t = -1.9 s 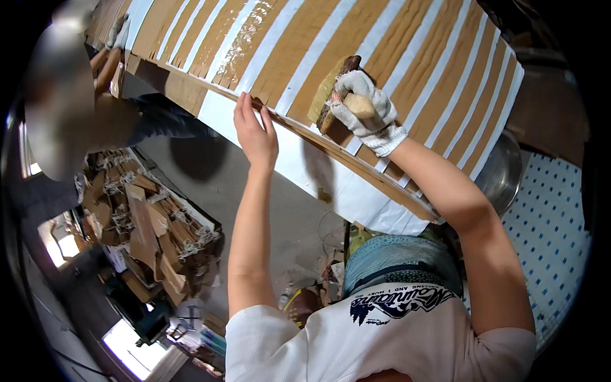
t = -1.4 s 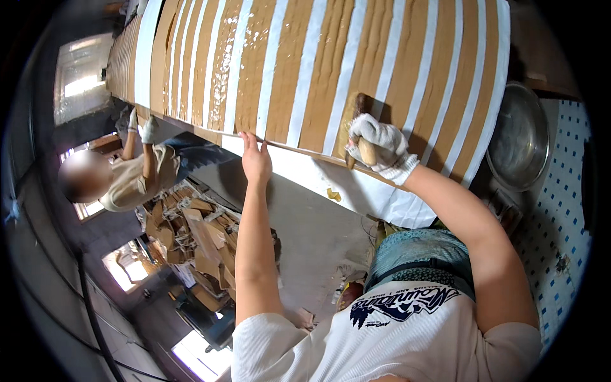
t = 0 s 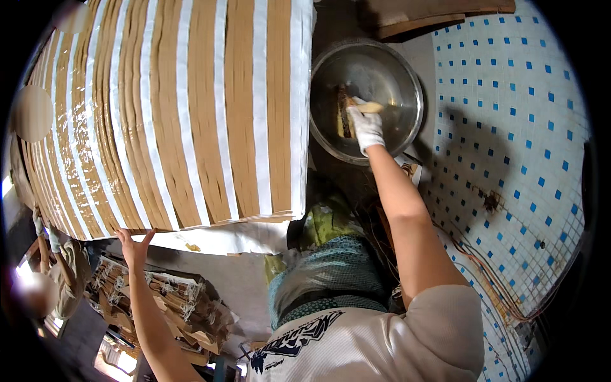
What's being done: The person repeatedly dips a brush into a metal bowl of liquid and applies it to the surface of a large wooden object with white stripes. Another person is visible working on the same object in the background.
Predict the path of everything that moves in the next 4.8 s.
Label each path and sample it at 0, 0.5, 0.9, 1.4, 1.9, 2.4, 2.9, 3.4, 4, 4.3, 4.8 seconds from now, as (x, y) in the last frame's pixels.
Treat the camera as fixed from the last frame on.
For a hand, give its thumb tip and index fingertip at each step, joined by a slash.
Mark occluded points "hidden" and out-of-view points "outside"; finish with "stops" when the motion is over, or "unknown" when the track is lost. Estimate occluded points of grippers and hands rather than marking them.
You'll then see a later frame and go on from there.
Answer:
wide wooden-handled brush: (348, 110) (389, 127) (198, 132) (121, 31) (105, 10) outside (137, 200) (116, 196) (164, 233) (158, 27) outside
left hand: (151, 232)/(121, 226) (159, 222)/(126, 221) (162, 219)/(125, 221) (164, 226)/(127, 228) (166, 234)/(128, 233) (163, 231)/(127, 231) (163, 232)/(126, 229) (139, 246)/(126, 220) (156, 227)/(125, 220) (159, 227)/(125, 226) (161, 233)/(126, 230)
right hand: (353, 108)/(356, 104) (403, 123)/(396, 119) (219, 139)/(215, 118) (114, 52)/(137, 44) (103, 20)/(123, 12) (109, 6)/outside (136, 182)/(134, 178) (125, 191)/(115, 182) (163, 212)/(155, 205) (146, 42)/(162, 37) (149, 3)/(165, 3)

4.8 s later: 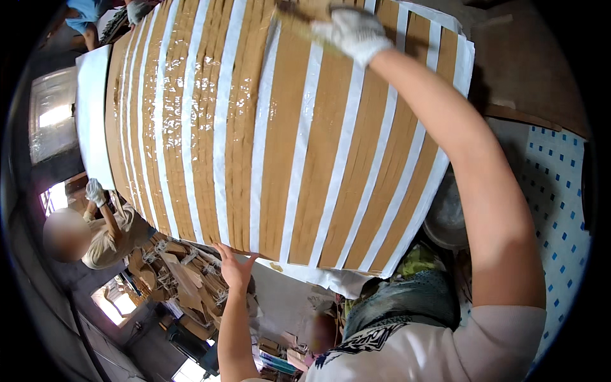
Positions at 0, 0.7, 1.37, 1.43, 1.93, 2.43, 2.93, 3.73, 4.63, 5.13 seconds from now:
wide wooden-handled brush: (305, 16) outside outside outside outside (214, 130) (292, 114) (294, 268) (347, 2) outside
right hand: (310, 36)/(325, 42) (308, 12)/(314, 8) outside outside outside (228, 121)/(228, 120) (296, 149)/(303, 130) (307, 256)/(304, 249) (358, 19)/(350, 10) (360, 2)/outside

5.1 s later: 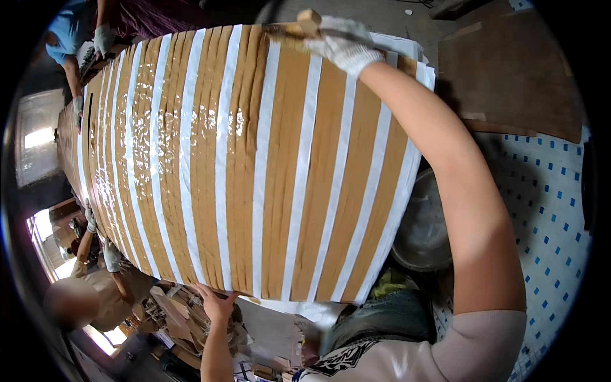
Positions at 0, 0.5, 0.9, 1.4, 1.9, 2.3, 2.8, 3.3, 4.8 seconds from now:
wide wooden-handled brush: (296, 33) (321, 65) (292, 293) (302, 297) (280, 302) (191, 263) (250, 280) (181, 272) (360, 218)
left hand: (237, 295)/(198, 283) (237, 292)/(197, 281) (238, 291)/(197, 282) (244, 289)/(199, 275) (233, 290)/(204, 268) (188, 282)/(172, 275) (186, 271)/(172, 258) (196, 272)/(171, 262) (197, 277)/(172, 267)
right hand: (310, 43)/(313, 35) (303, 68)/(301, 57) (299, 277)/(290, 269) (311, 294)/(302, 286) (284, 302)/(275, 292) (199, 270)/(196, 259) (254, 270)/(237, 280) (183, 274)/(180, 271) (356, 207)/(345, 204)

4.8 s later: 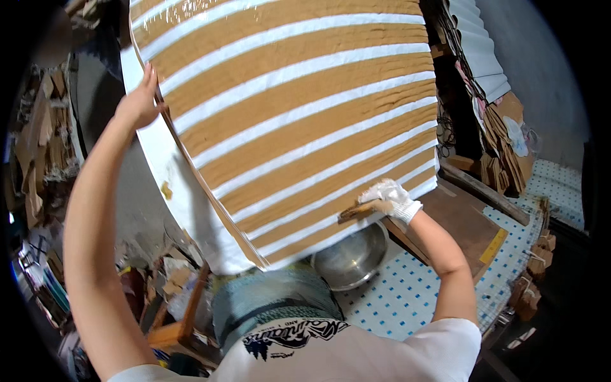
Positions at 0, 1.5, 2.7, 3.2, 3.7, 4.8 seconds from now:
wide wooden-handled brush: (363, 209) (412, 16) (418, 107) (412, 117) (436, 118) (274, 242)
left hand: (162, 106)/(153, 67) (149, 122)/(140, 73) (138, 119)/(130, 72) (138, 112)/(132, 66) (142, 105)/(140, 62) (203, 178)/(198, 160)
right hand: (369, 201)/(363, 193) (418, 13)/(407, 21) (417, 107)/(409, 111) (419, 119)/(414, 124) (428, 125)/(432, 118) (285, 248)/(277, 238)

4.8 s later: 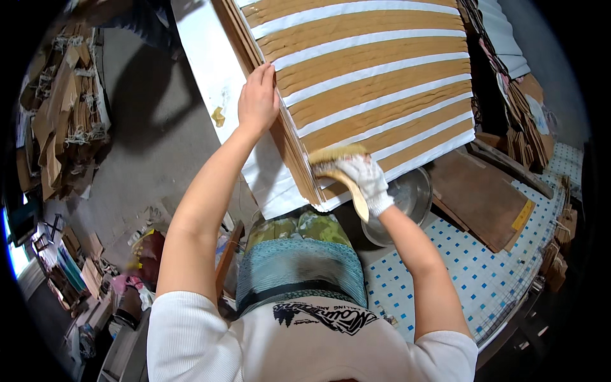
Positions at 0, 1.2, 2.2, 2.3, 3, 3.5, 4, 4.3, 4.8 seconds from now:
wide wooden-handled brush: (336, 168) (383, 205) (384, 141) (398, 128) (466, 101) (470, 93) (373, 159) (444, 123) (382, 147)
left hand: (273, 87)/(273, 67) (272, 123)/(266, 80) (283, 134)/(272, 88) (282, 135)/(269, 90) (278, 131)/(270, 89) (275, 136)/(268, 90) (277, 133)/(266, 93) (282, 134)/(272, 91) (288, 132)/(278, 90)
right hand: (347, 176)/(340, 162) (383, 207)/(377, 213) (388, 147)/(386, 135) (404, 137)/(396, 129) (458, 107)/(457, 107) (469, 97)/(468, 101) (375, 160)/(373, 148) (425, 130)/(430, 121) (380, 147)/(387, 132)

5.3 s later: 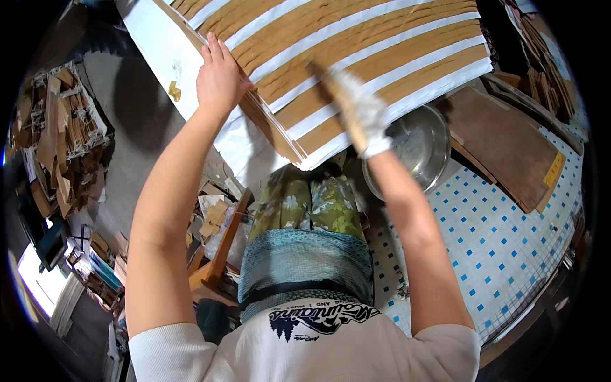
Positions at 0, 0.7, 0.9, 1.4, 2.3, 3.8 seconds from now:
wide wooden-handled brush: (338, 97) (421, 87) (335, 139) (465, 73) (484, 62) (492, 32)
left hand: (247, 85)/(219, 41) (245, 80)/(219, 37) (233, 84)/(209, 46) (228, 87)/(202, 47) (219, 95)/(194, 50) (229, 98)/(201, 52)
right hand: (343, 93)/(337, 74) (419, 98)/(423, 86) (352, 141)/(347, 124) (453, 78)/(455, 79) (483, 60)/(476, 70) (483, 34)/(483, 44)

